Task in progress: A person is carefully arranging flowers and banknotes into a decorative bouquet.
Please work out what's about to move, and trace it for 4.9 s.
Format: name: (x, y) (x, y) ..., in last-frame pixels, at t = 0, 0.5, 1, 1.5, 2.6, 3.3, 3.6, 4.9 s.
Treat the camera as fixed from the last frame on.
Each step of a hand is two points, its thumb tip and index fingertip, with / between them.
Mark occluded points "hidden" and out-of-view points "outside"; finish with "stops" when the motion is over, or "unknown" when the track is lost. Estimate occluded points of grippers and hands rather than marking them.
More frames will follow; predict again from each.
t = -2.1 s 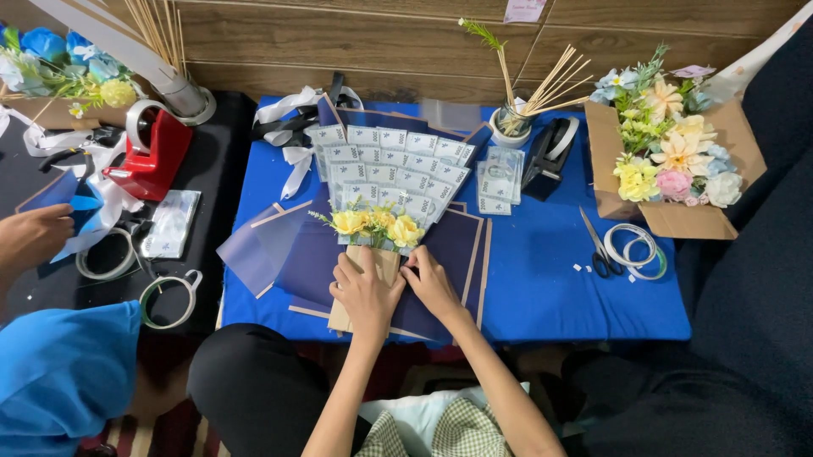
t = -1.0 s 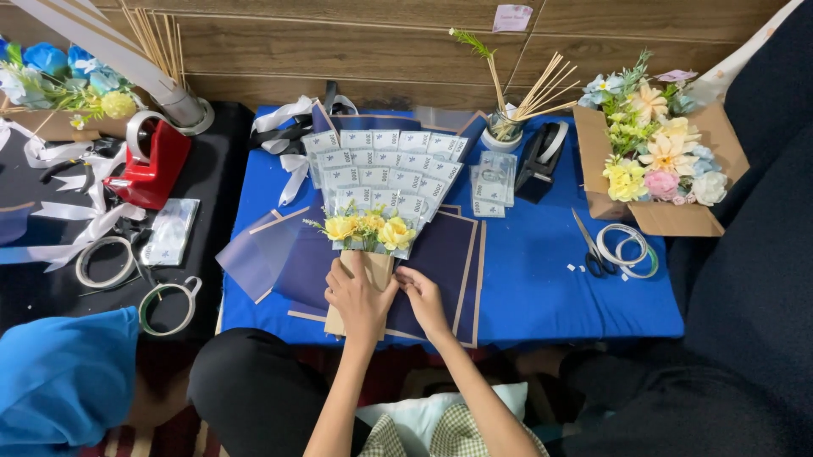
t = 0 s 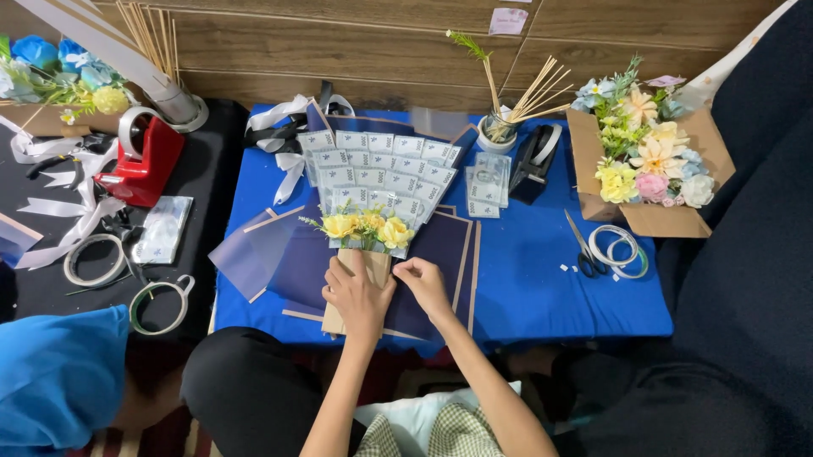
right hand: (393, 267)/(393, 268) (385, 262)/(388, 266) (392, 253)/(387, 265) (404, 246)/(388, 263) (397, 264)/(382, 265) (418, 266)/(401, 277) (408, 260)/(402, 274) (414, 268)/(399, 269)

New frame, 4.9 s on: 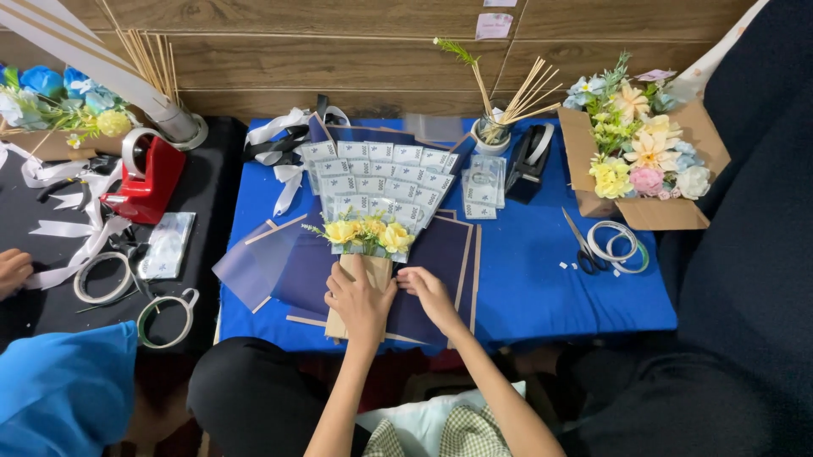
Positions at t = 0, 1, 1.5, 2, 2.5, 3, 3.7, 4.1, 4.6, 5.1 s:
banknote and yellow flower bouquet: (371, 226) (394, 222) stops
strip of clear tape: hidden hidden hidden hidden hidden hidden (531, 198) (510, 217) (436, 246) (437, 257)
left hand: (389, 283)/(356, 257) (396, 274)/(377, 258) (404, 278)/(387, 265) stops
right hand: (411, 272)/(397, 274) (422, 282)/(427, 264) (427, 280)/(430, 264) (429, 281)/(429, 264) (538, 175)/(536, 169) (539, 162)/(533, 169) (529, 198)/(532, 208) (506, 229)/(502, 229) (442, 269)/(435, 248) (438, 265)/(439, 258)

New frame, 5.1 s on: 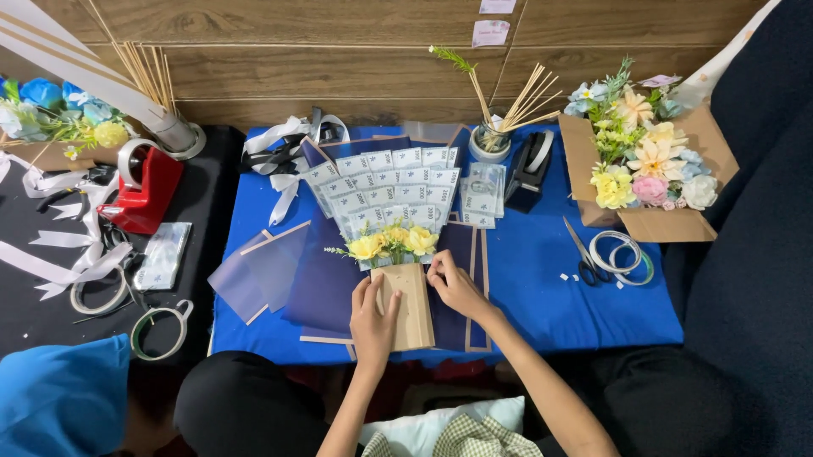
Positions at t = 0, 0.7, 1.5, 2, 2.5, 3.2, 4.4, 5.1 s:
right hand: (433, 277)/(434, 270) (430, 279)/(434, 269) (440, 290)/(437, 284) (439, 290)/(436, 294) (438, 296)/(427, 276) (424, 287)/(433, 271) (431, 280)/(426, 258) (443, 286)/(423, 275)

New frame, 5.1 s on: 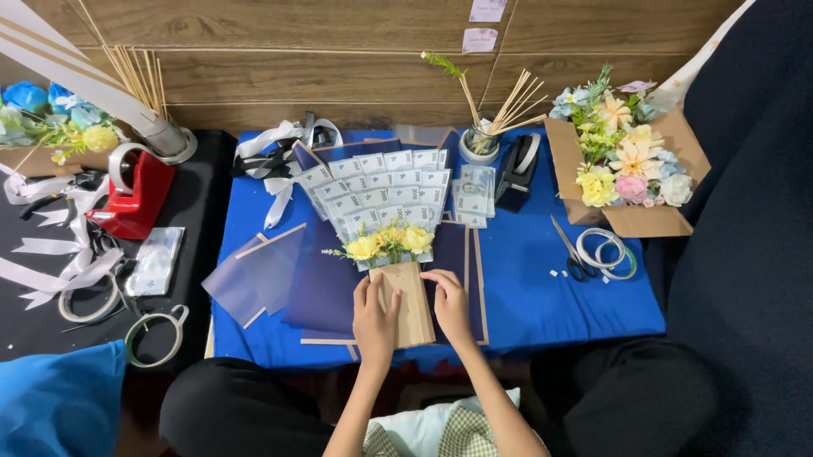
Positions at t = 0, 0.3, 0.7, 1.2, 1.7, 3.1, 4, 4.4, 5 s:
strip of clear tape: hidden hidden hidden hidden hidden (517, 197) (522, 204) (517, 216) (400, 290)
left hand: (398, 290)/(381, 276) (398, 290)/(381, 276) (397, 290)/(380, 276) (398, 291)/(381, 276) (400, 292)/(381, 275) (398, 297)/(380, 276) (397, 298)/(380, 278) (398, 299)/(380, 278) (396, 296)/(349, 274)
right hand: (440, 285)/(420, 274) (441, 289)/(419, 275) (440, 286)/(422, 268) (440, 292)/(420, 272) (494, 241)/(490, 229) (511, 201)/(505, 207) (520, 206)/(521, 215) (515, 216)/(512, 218) (402, 283)/(403, 293)

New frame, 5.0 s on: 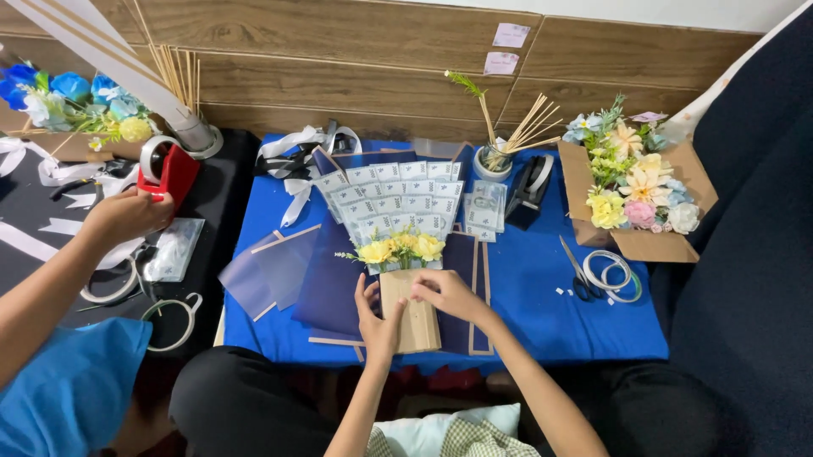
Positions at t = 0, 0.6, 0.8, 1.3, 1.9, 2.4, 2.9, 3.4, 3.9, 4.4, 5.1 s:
strip of clear tape: (409, 293) (376, 294) (373, 295) (374, 294) hidden hidden hidden hidden hidden hidden hidden
left hand: (404, 299)/(360, 275) (402, 301)/(353, 274) (401, 299)/(353, 273) (401, 301)/(352, 275) (398, 304)/(351, 275) (396, 304)/(350, 276) (400, 301)/(361, 273) (402, 300)/(367, 271) (403, 298)/(366, 274) (403, 298)/(370, 276) (390, 280)/(372, 272)
right hand: (411, 286)/(412, 296) (382, 293)/(393, 300) (375, 295)/(391, 302) (377, 289)/(391, 290) (375, 287)/(388, 286) (378, 291)/(390, 289) (380, 290)/(396, 297) (379, 293)/(396, 300) (386, 291)/(398, 286) (393, 284)/(415, 300) (394, 285)/(414, 299)

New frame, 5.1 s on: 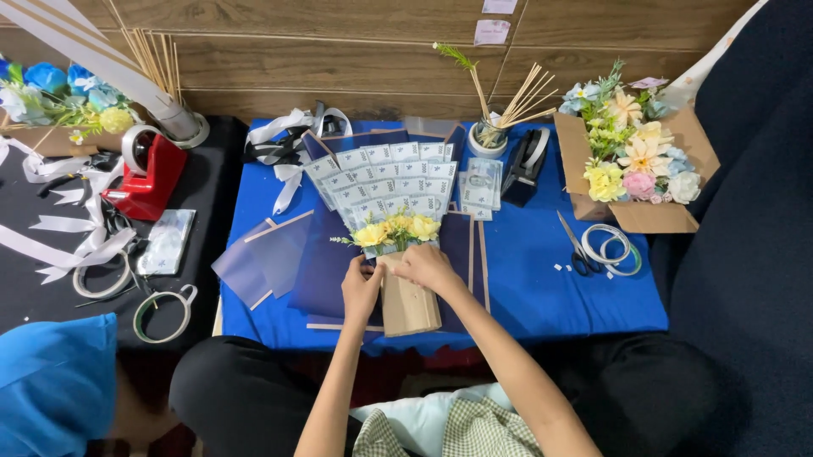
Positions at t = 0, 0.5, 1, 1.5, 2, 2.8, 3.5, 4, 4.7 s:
strip of clear tape: hidden hidden hidden hidden hidden (524, 189) (522, 211) (531, 218) (383, 277)
left hand: (385, 265)/(367, 257) (381, 266)/(369, 261) (379, 271)/(369, 262) (399, 308)/(386, 279) (401, 311)/(387, 278) (401, 310)/(387, 277) (409, 302)/(391, 266) (412, 300)/(398, 266) (387, 281)/(380, 259)
right hand: (389, 269)/(410, 282) (393, 270)/(411, 281) (393, 270)/(411, 279) (508, 229)/(504, 227) (529, 173)/(522, 181) (521, 194)/(518, 195) (519, 211)/(522, 213) (523, 220)/(526, 226) (396, 287)/(396, 289)

